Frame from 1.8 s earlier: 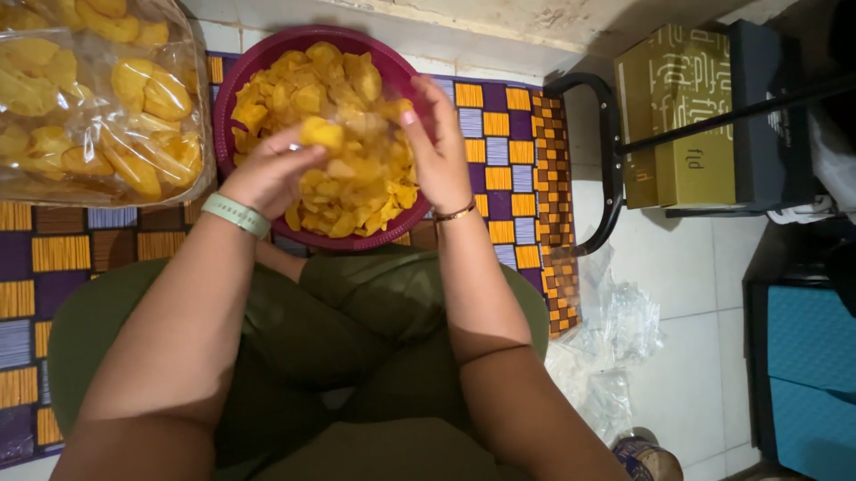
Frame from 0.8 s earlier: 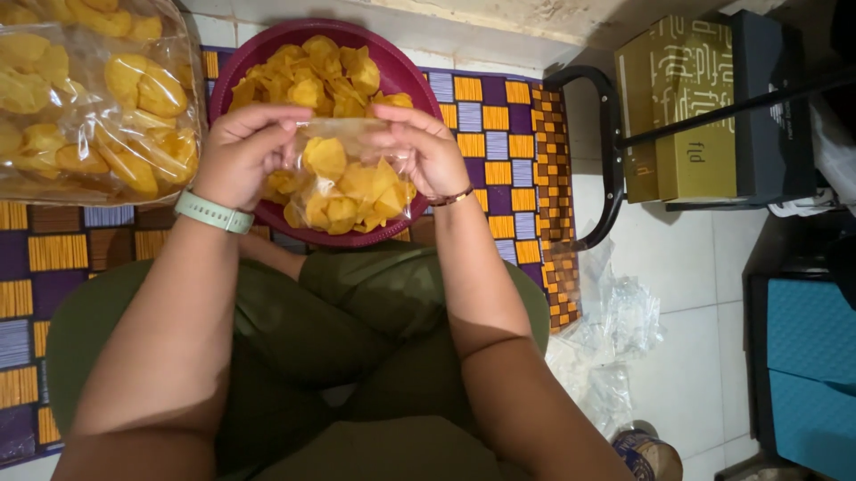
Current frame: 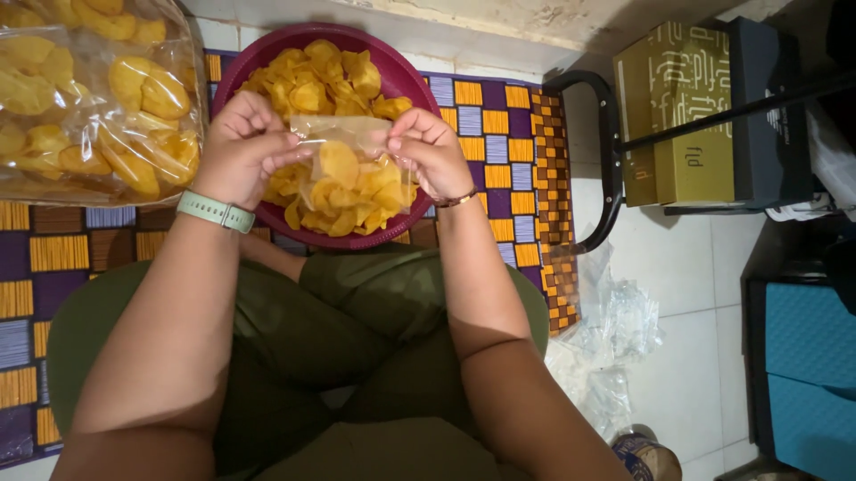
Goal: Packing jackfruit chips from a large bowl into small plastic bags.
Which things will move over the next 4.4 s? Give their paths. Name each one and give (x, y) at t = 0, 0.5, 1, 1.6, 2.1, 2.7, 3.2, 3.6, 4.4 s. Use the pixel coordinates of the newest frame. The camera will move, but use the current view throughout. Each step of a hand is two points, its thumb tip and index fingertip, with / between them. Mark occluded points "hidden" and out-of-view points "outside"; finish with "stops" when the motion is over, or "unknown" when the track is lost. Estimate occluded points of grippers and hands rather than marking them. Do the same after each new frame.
small clear bag filled with chips: (348, 171) (338, 156) (70, 66) (39, 67) stops
left hand: (292, 135)/(264, 124) (300, 127)/(309, 120) (22, 106)/(50, 82) (101, 90)/(105, 84) (146, 62)/(144, 63) (158, 73)/(143, 80) (169, 85)/(123, 83) (175, 88)/(127, 84) (182, 95)/(149, 80)
right hand: (397, 139)/(395, 132) (382, 139)/(389, 126) (407, 125)/(411, 106) (480, 135)/(483, 127) (552, 313)/(555, 308) (531, 334)/(551, 326) (549, 338)/(553, 328) (550, 325)/(570, 310) (561, 316)/(567, 312)

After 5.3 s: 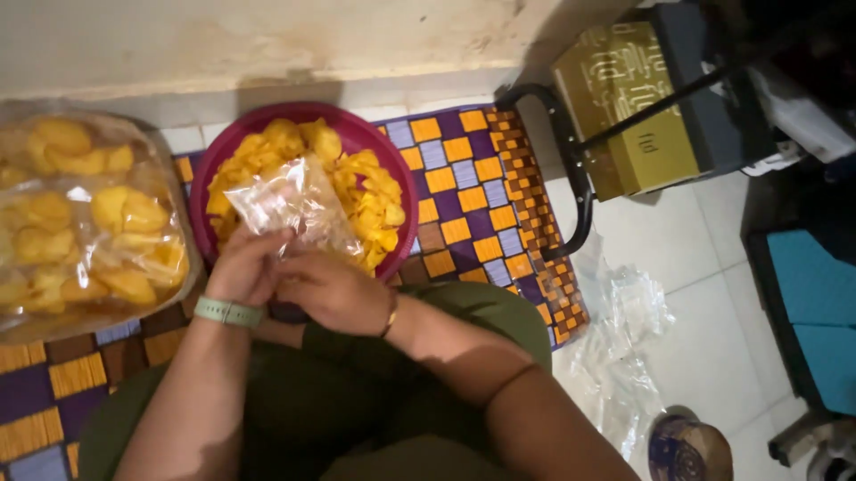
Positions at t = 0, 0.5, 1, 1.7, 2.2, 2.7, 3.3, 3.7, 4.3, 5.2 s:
small clear plastic bag: (297, 210) (306, 227) (316, 231) (298, 217) (310, 230) (332, 226) (297, 215) (327, 225) (309, 277) (290, 219)
left hand: (280, 236)/(279, 211) (300, 239)/(291, 200) (317, 232)/(303, 220) (291, 227)/(297, 196) (305, 242)/(319, 211) (312, 242)/(326, 217) (279, 222)/(283, 192) (286, 240)/(292, 207) (296, 272)/(305, 240) (273, 244)/(269, 216)
right hand: (281, 293)/(271, 279) (320, 230)/(325, 220) (323, 235)/(340, 232) (293, 261)/(297, 238) (322, 220)/(320, 213) (347, 198)/(345, 199) (318, 217)/(325, 210) (363, 192)/(361, 195) (361, 225)/(355, 225) (335, 219)/(349, 203)

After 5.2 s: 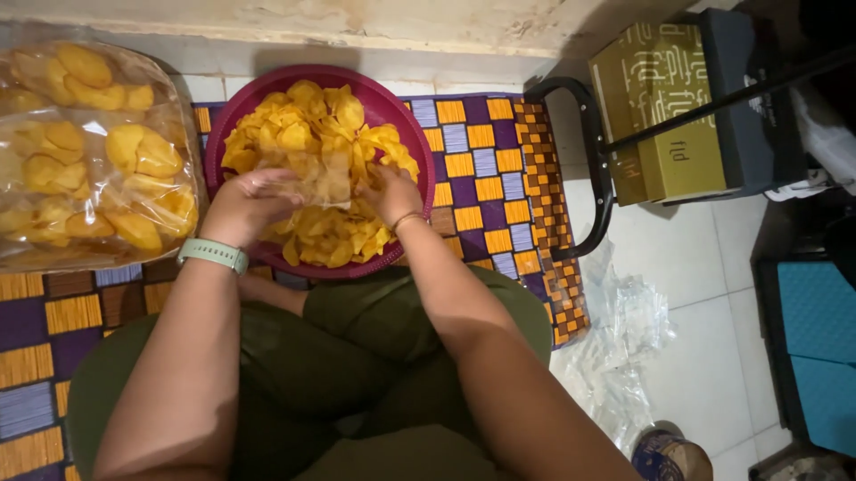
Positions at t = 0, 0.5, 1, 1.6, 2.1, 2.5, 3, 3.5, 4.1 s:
small clear plastic bag: (316, 182) (331, 194) (320, 192) (337, 212) (334, 213) (332, 212) (324, 212) (308, 219) (281, 203)
large yellow jackfruit chip: hidden hidden (349, 150) (337, 182) (342, 165) (337, 192) (326, 200) (308, 216) (278, 201)
left hand: (297, 204)/(295, 175) (308, 217)/(312, 187) (299, 208)/(304, 181) (316, 230)/(317, 197) (319, 232)/(324, 202) (318, 222)/(313, 199) (308, 217)/(305, 196) (303, 208)/(303, 191) (268, 179)/(259, 159)
right hand: (357, 189)/(372, 175) (365, 181)/(372, 164) (375, 134)/(373, 130) (351, 161)/(351, 162) (362, 145)/(356, 142) (348, 169)/(346, 169) (328, 184)/(332, 175) (329, 186)/(312, 177) (349, 193)/(346, 190)

